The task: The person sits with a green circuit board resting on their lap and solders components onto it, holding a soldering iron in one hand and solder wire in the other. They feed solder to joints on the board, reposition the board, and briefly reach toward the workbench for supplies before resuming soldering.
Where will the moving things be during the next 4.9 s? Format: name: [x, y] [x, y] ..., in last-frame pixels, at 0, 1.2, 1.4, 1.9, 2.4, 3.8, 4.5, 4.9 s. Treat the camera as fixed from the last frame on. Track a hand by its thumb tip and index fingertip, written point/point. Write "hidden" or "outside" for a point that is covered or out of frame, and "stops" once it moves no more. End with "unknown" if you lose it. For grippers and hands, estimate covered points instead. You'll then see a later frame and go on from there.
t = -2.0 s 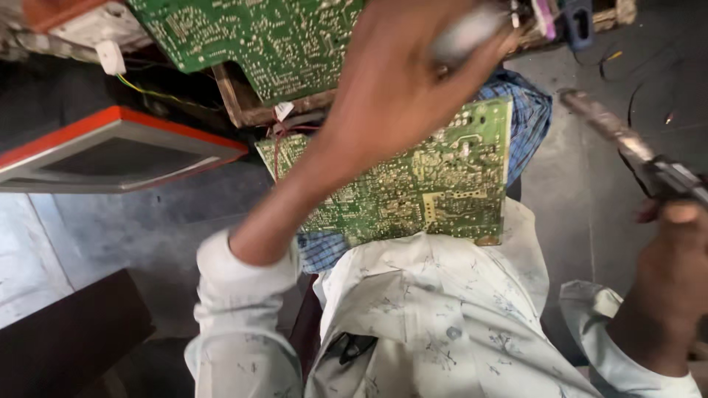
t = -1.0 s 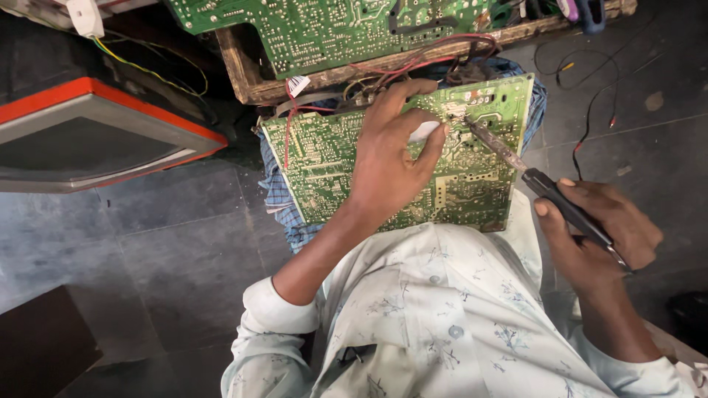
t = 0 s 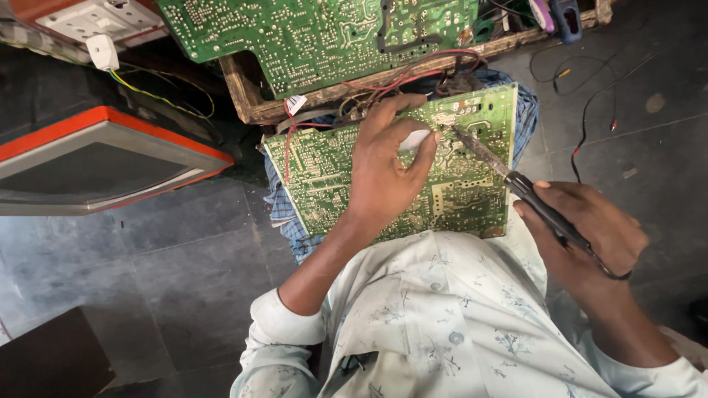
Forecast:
black-handled soldering iron: [520, 185] [511, 185] [511, 183] [515, 186] [538, 176] hidden hidden [537, 180]
small white solder wire spool: [415, 139] [416, 138] [415, 138] [418, 140] [427, 145] hidden [447, 110] [431, 142]
left hand: [433, 137]/[428, 131] [436, 137]/[428, 133] [437, 137]/[429, 131] [441, 143]/[431, 135] [448, 148]/[439, 140] unknown
right hand: [518, 205]/[544, 191] [507, 204]/[531, 183] [508, 207]/[531, 185] [510, 208]/[539, 191] [536, 193]/[562, 176] unknown

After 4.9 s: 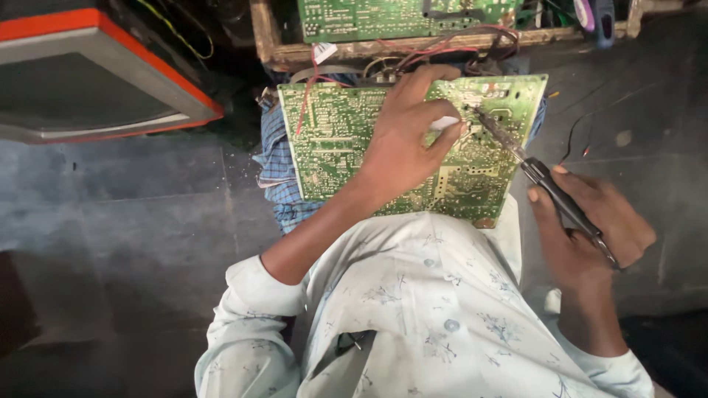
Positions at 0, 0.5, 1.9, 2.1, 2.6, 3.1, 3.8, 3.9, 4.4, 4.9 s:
black-handled soldering iron: [537, 171] [538, 170] [432, 149] [454, 150] [554, 187] [517, 187] [508, 187] [506, 185] [492, 185] [492, 181]
small white solder wire spool: [444, 123] [449, 123] [206, 201] [191, 175] [375, 153] [415, 134] stops
left hand: [464, 130]/[456, 125] [466, 131]/[458, 124] [199, 175]/[196, 174] [192, 161]/[193, 160] [394, 156]/[390, 147] [436, 135]/[435, 128] [432, 126]/[430, 119] [433, 126]/[431, 120] stops
right hand: [535, 184]/[559, 176] [536, 183]/[562, 175] [478, 188]/[494, 167] [496, 196]/[514, 175] [563, 209]/[583, 199] [523, 203]/[543, 195] [511, 200]/[531, 189] [510, 201]/[529, 190] [490, 206]/[511, 189] [485, 201]/[512, 176]

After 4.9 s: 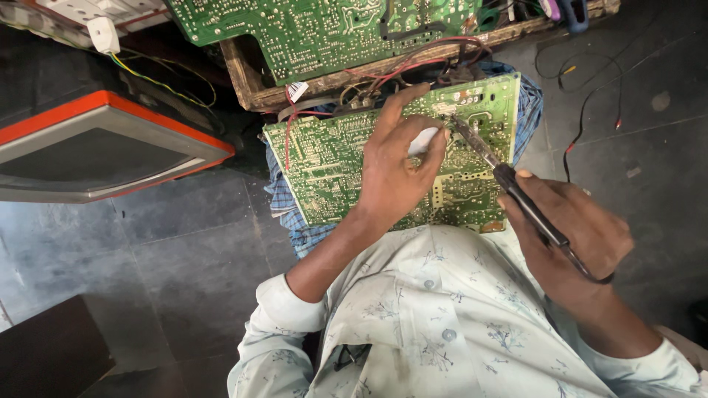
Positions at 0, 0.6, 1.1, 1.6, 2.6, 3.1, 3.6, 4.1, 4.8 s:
black-handled soldering iron: [506, 177] [513, 174] [525, 174] [531, 174] [520, 171] [532, 171] [517, 179] [516, 178] [520, 169]
small white solder wire spool: [424, 139] [424, 142] [426, 143] [427, 138] [430, 128] stops
right hand: [502, 198]/[524, 170] [515, 193]/[535, 168] [530, 190]/[547, 170] [535, 189]/[554, 173] [516, 190]/[536, 169] [530, 191]/[551, 171] [517, 198]/[534, 181] [517, 198]/[533, 179] [518, 186]/[539, 167]

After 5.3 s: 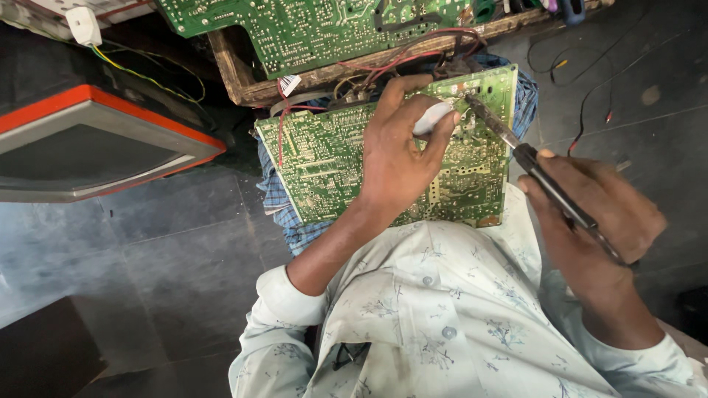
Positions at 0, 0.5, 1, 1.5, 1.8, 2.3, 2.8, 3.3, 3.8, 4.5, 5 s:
black-handled soldering iron: [527, 158] [533, 154] [535, 155] [541, 156] [541, 157] [541, 159] [559, 158] [419, 137] [402, 147] [370, 167] [432, 156]
small white solder wire spool: [433, 117] [433, 117] [432, 120] [432, 122] [432, 123] [437, 126] [426, 125] [226, 223] [219, 201] [315, 206] [333, 199]
left hand: [453, 116]/[444, 106] [454, 116]/[445, 107] [452, 118]/[448, 114] [454, 121]/[448, 113] [455, 122]/[446, 115] [457, 126]/[449, 117] [444, 134]/[432, 124] [238, 235]/[234, 228] [231, 194]/[216, 190] [337, 211]/[330, 207] [360, 204]/[358, 203]
right hand: [522, 177]/[547, 154] [532, 171]/[555, 150] [536, 174]/[557, 152] [545, 173]/[566, 148] [546, 172]/[566, 148] [544, 176]/[564, 155] [562, 180]/[581, 158] [473, 183]/[469, 164] unknown

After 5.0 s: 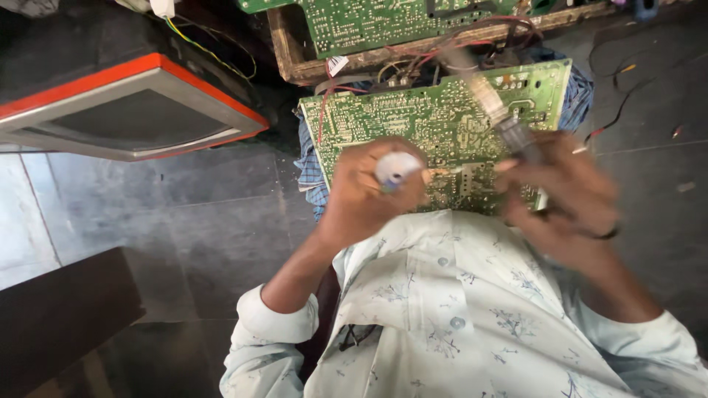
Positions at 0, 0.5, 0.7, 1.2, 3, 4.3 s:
black-handled soldering iron: [511, 133] [495, 139] [506, 138] [536, 133] hidden outside
small white solder wire spool: [397, 169] [423, 178] [437, 184] [460, 198] [513, 132] hidden
left hand: [425, 177]/[423, 175] [452, 189]/[447, 182] [466, 199]/[463, 189] [493, 210]/[491, 195] [539, 149]/[537, 126] outside
right hand: [502, 185]/[501, 165] [482, 186]/[488, 163] [492, 188]/[498, 166] [511, 196]/[535, 163] [653, 125]/[706, 113] outside

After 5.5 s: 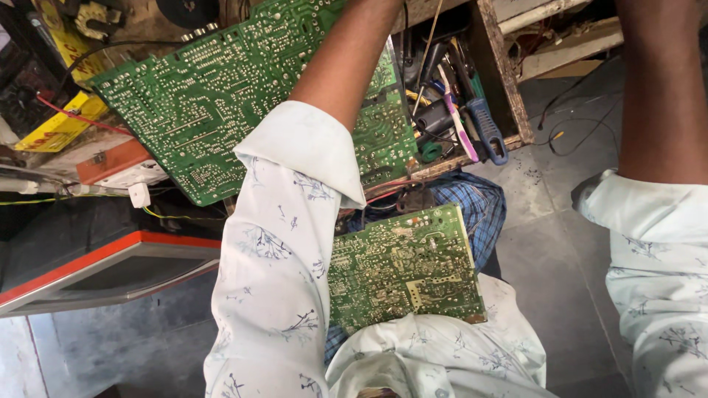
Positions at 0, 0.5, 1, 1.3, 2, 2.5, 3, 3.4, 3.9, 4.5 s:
black-handled soldering iron: hidden hidden hidden [534, 291] [490, 297] [485, 297] [486, 293] stops
small white solder wire spool: hidden hidden [385, 230] [382, 266] [383, 253] stops

